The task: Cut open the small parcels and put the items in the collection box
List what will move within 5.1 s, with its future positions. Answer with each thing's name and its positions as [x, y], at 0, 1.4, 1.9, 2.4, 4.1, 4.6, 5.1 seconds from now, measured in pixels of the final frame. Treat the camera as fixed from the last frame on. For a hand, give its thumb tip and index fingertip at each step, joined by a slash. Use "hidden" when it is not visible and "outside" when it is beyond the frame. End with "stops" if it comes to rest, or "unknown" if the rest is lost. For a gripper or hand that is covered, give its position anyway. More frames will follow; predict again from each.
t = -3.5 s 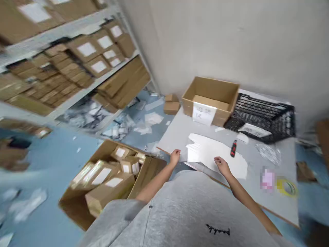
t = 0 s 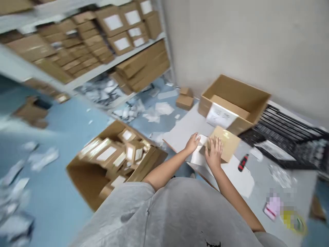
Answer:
long cardboard parcel with yellowish tape: [222, 144] [216, 144] [216, 144] [216, 144] [223, 149] [220, 149] [220, 152]
small cardboard parcel with white label: [134, 152] [121, 154] [168, 132] [187, 136] stops
right hand: [206, 148]/[208, 138] [127, 149]/[127, 143] [173, 140]/[178, 131] [193, 151]/[192, 143] [245, 164]/[235, 157] [238, 159]/[237, 157] [230, 166]/[236, 163]

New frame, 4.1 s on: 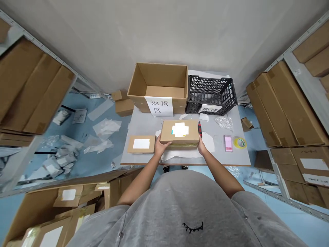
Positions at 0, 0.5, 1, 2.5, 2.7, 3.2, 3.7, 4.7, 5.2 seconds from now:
long cardboard parcel with yellowish tape: [180, 134] [178, 136] [180, 138] [179, 129] [178, 128] [179, 134] [177, 128] [177, 127] [178, 133]
left hand: [172, 141]/[163, 132] [166, 133]/[160, 130] [170, 143]/[164, 133] [172, 140]/[165, 130] [169, 136]/[163, 130] unknown
right hand: [200, 134]/[193, 133] [194, 134]/[194, 132] [192, 143]/[196, 136] [189, 141]/[193, 132] [192, 134]/[195, 131] [194, 129]/[196, 128] [187, 128]/[186, 120] [192, 121]/[189, 120] [185, 134]/[185, 128]

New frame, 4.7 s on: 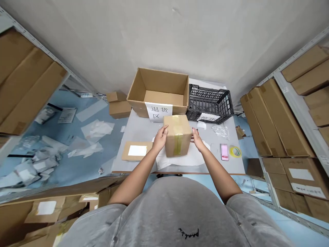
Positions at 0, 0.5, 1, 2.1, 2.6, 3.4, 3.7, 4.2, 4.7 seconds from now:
long cardboard parcel with yellowish tape: [177, 135] [178, 141] [179, 146] [175, 146] [180, 134] [177, 142] [178, 137] stops
left hand: [167, 130]/[168, 127] [170, 137]/[170, 134] [172, 147]/[168, 133] [171, 142]/[170, 140] [172, 145]/[167, 131] [173, 148]/[168, 134] [172, 154]/[166, 137] [166, 144]/[165, 137] [166, 130]/[162, 128]
right hand: [192, 130]/[189, 128] [185, 142]/[185, 136] unknown

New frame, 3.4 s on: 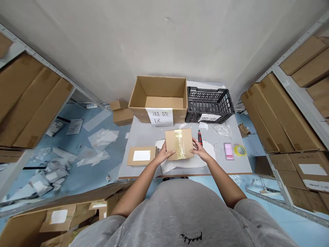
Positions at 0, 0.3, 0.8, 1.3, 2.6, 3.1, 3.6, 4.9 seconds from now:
red and black utility knife: [200, 138] [200, 138] [200, 138] [200, 138] hidden [163, 147] [162, 147] [205, 143]
left hand: [175, 150]/[170, 137] [175, 156]/[168, 139] [169, 146]/[167, 140] [168, 133]/[164, 131] [168, 147]/[162, 142] [165, 145]/[163, 141] [164, 144]/[163, 140] [188, 142]/[187, 132]
right hand: [190, 150]/[190, 136] [192, 143]/[190, 136] [189, 149]/[192, 141] [192, 144]/[196, 141] unknown

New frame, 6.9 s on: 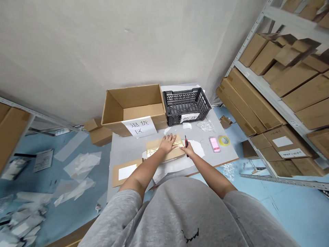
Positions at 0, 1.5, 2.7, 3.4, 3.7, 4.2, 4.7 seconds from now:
red and black utility knife: [186, 143] [187, 151] [187, 151] [185, 152] [193, 148] [186, 143] [185, 144]
left hand: [177, 145]/[175, 135] [180, 145]/[178, 136] [179, 143]/[177, 137] [180, 143]/[177, 137] [181, 147]/[179, 137] [180, 150]/[179, 142] [183, 154]/[178, 148]
right hand: [179, 147]/[184, 143] [184, 145]/[184, 147] [183, 145]/[184, 148] [183, 145]/[182, 148] [189, 142]/[189, 144] [179, 144]/[184, 142] [177, 144]/[182, 143]

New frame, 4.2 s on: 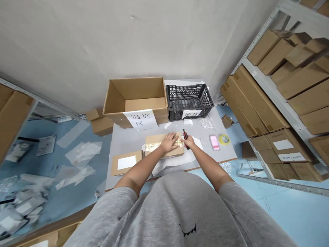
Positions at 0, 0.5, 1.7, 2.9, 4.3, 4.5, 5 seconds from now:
red and black utility knife: [186, 139] [184, 139] [188, 152] [187, 153] [189, 158] [189, 142] [172, 131]
left hand: [179, 146]/[179, 137] [182, 150]/[178, 144] [181, 145]/[179, 144] [180, 143]/[179, 142] [179, 143]/[179, 141] [162, 142]/[157, 137] [156, 144]/[144, 146]
right hand: [179, 140]/[184, 138] [176, 139]/[181, 139] [185, 148]/[184, 148] [183, 147]/[183, 148] [185, 151]/[185, 152] [185, 143]/[186, 142] [170, 138]/[172, 132]

